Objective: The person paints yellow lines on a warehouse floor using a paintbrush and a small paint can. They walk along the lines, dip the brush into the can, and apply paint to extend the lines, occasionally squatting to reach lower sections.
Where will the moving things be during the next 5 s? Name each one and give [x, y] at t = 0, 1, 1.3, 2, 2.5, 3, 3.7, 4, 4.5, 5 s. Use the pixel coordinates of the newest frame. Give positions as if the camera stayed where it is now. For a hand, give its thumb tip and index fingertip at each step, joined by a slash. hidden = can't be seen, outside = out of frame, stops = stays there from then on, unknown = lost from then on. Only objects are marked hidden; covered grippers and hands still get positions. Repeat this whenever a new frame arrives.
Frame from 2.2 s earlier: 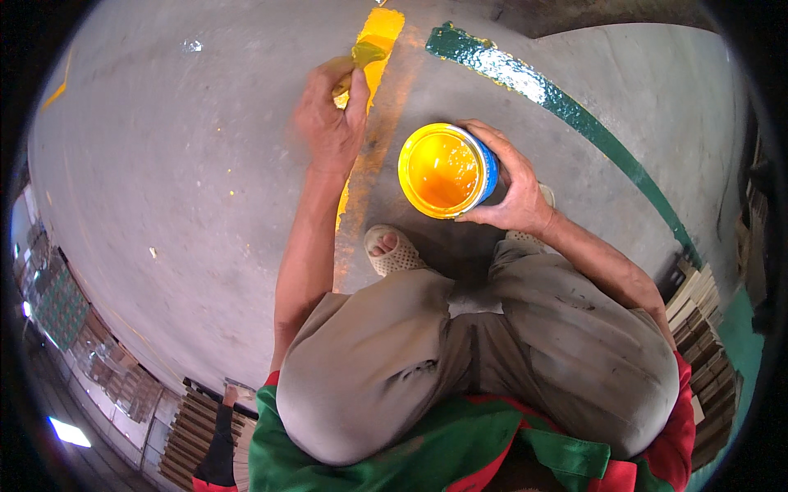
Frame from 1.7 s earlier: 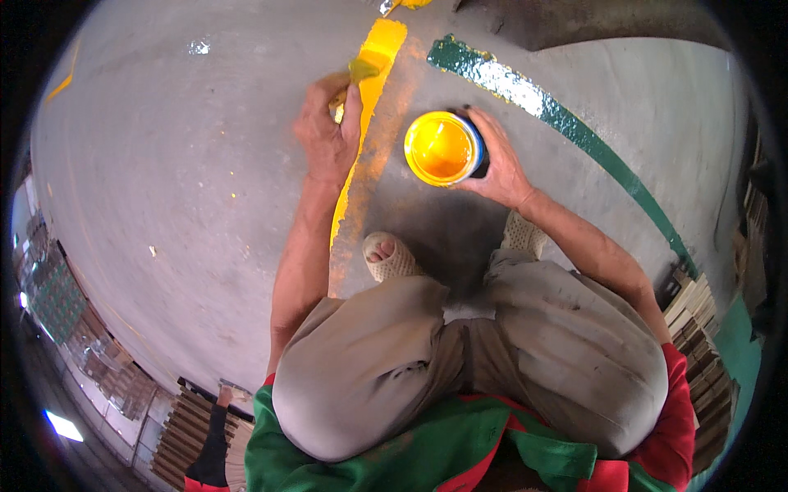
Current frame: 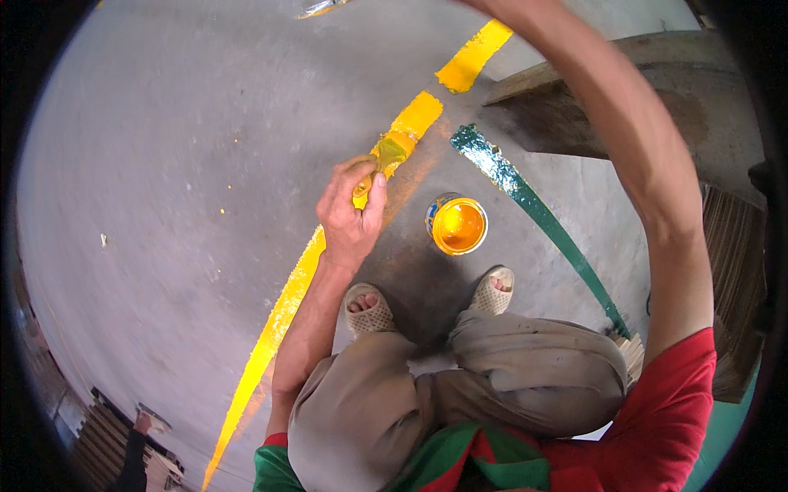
yellow paintbrush: [379, 167] [438, 107] [431, 104] [454, 74] [433, 101] [433, 103] [437, 103] [441, 88] [442, 91] [440, 99]
left hand: [377, 175]/[372, 164] [444, 107]/[440, 100] [433, 105]/[427, 100] [461, 55]/[452, 57] [436, 92]/[430, 86] [439, 101]/[436, 96] [437, 102]/[437, 97] [434, 95]/[434, 90] [433, 100]/[434, 94] [430, 108]/[430, 102]
right hand: outside [446, 325]/[443, 299] [444, 324]/[442, 297] stops

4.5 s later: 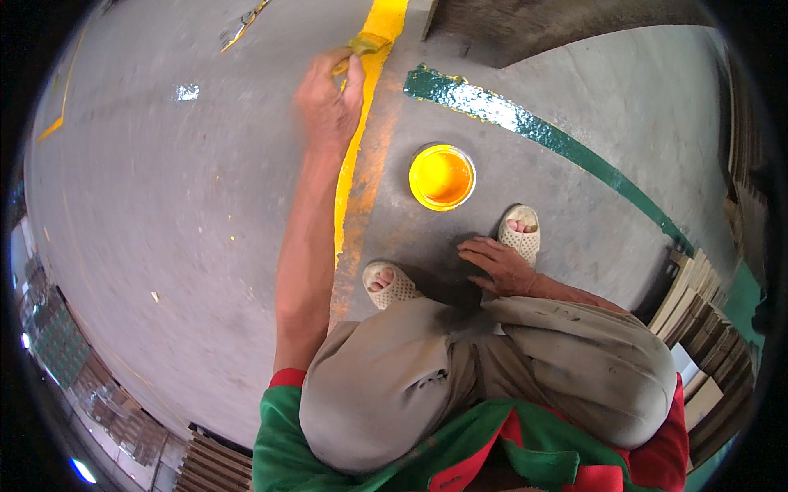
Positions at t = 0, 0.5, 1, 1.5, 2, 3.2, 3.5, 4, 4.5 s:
yellow paintbrush: [357, 52] [358, 60] [350, 97] [338, 135] [308, 215] [324, 258] [327, 265] [329, 262] [304, 245]
small blue can of yellow paint: [442, 177] [442, 177] [442, 177] [442, 177] [442, 177] [441, 175] [434, 185] [439, 193] [447, 211]
left hand: [353, 64]/[350, 59] [353, 74]/[350, 68] [351, 110]/[342, 103] [342, 143]/[332, 136] [308, 220]/[301, 213] [321, 261]/[303, 249] [310, 281]/[298, 264] [302, 283]/[292, 264] [265, 274]/[262, 254]
right hand: [475, 281]/[462, 253] [475, 279]/[462, 251] [475, 276]/[464, 249] [476, 268]/[465, 241] [472, 244]/[476, 205] [455, 175]/[465, 129] [442, 201]/[461, 144] [443, 211]/[464, 148] [453, 233]/[468, 164]

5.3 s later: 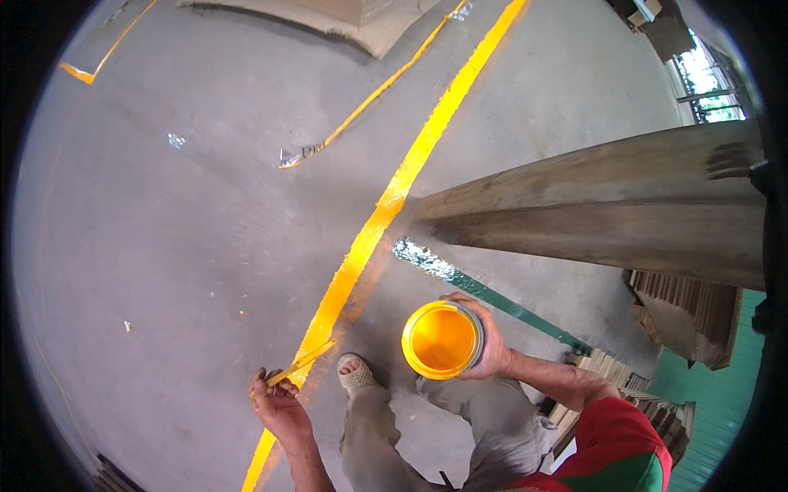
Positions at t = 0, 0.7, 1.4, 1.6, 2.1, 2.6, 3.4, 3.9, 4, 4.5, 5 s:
yellow paintbrush: [303, 362] hidden hidden hidden hidden [766, 206] [730, 93] hidden hidden hidden hidden

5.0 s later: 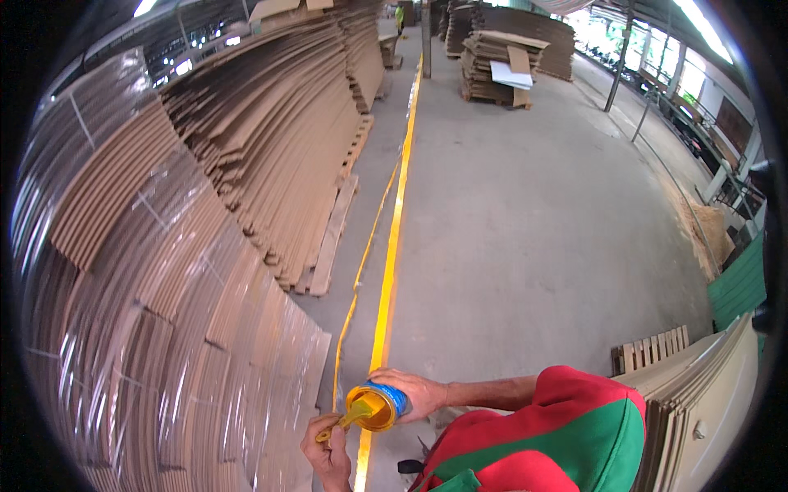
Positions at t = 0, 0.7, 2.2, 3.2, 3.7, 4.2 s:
yellow paintbrush: [350, 417] [342, 406] [314, 412] [319, 444] [311, 443] [313, 440]
small blue can of yellow paint: [377, 406] [379, 386] [349, 392] [351, 423] [347, 420] [347, 416]
left hand: [339, 427]/[336, 421] [313, 422]/[315, 415] [284, 431]/[288, 425] [291, 464]/[294, 458] [286, 459]/[290, 453] [289, 458]/[293, 451]
right hand: [392, 423]/[372, 381] [390, 406]/[383, 360] [361, 415]/[353, 365] [367, 442]/[352, 398] [362, 440]/[348, 395] [362, 435]/[347, 392]

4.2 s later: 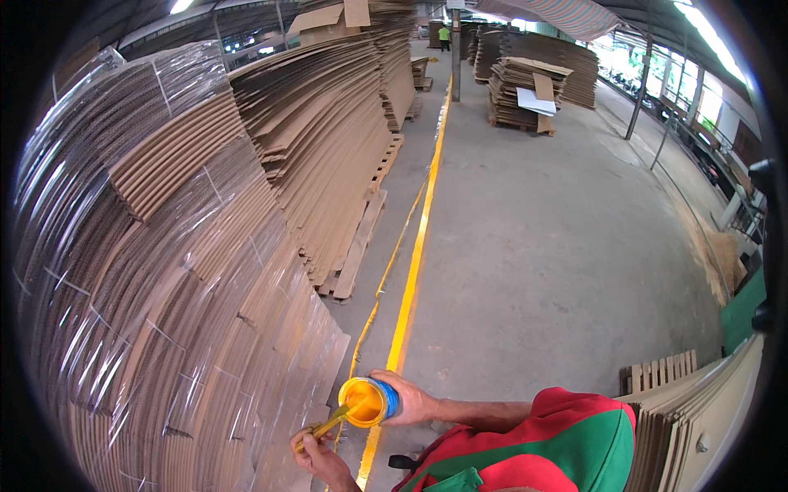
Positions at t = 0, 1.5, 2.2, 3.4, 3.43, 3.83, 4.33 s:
yellow paintbrush: [332, 421] [351, 484] [358, 488] [363, 471] [364, 470] [362, 481] [356, 487]
small blue can of yellow paint: [368, 401] [368, 448] [359, 414] [360, 380] stops
left hand: [304, 436]/[309, 432] outside outside [370, 474]/[364, 473] [371, 472]/[365, 470] [363, 484]/[361, 484] [362, 487]/[356, 487]
right hand: [381, 422]/[372, 376] [386, 455]/[353, 436] [375, 418]/[356, 404] [380, 382]/[365, 371] [380, 382]/[365, 371] [381, 378]/[366, 368] [382, 375]/[368, 365]

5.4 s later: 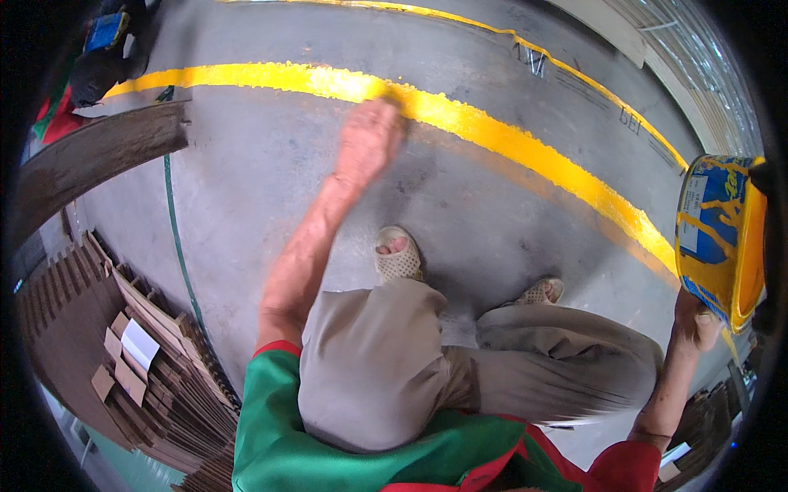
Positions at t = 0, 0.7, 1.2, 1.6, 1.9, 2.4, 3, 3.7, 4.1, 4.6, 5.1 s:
yellow paintbrush: [390, 101] [317, 86] [357, 91] [378, 103] [291, 81] [501, 156] [351, 97] [502, 145] [660, 112] hidden hidden
small blue can of yellow paint: [719, 239] [719, 230] [719, 234] [719, 231] [721, 240] [728, 253] [727, 266] [721, 257] [722, 235] [739, 230] [718, 195]
left hand: [392, 125]/[393, 109] [304, 87]/[305, 81] [365, 114]/[362, 99] [368, 106]/[371, 97] [287, 87]/[286, 80] [492, 181]/[501, 165] [335, 93]/[338, 88] [484, 141]/[488, 128] [643, 64]/[637, 42] unknown
right hand: [709, 322]/[724, 270] [713, 309]/[723, 257] [708, 311]/[726, 259] [705, 310]/[725, 259] [704, 321]/[726, 266] [701, 338]/[728, 281] [702, 337]/[728, 291] [691, 332]/[718, 290] [688, 282]/[714, 256] [713, 283]/[733, 250] [707, 239]/[726, 214]

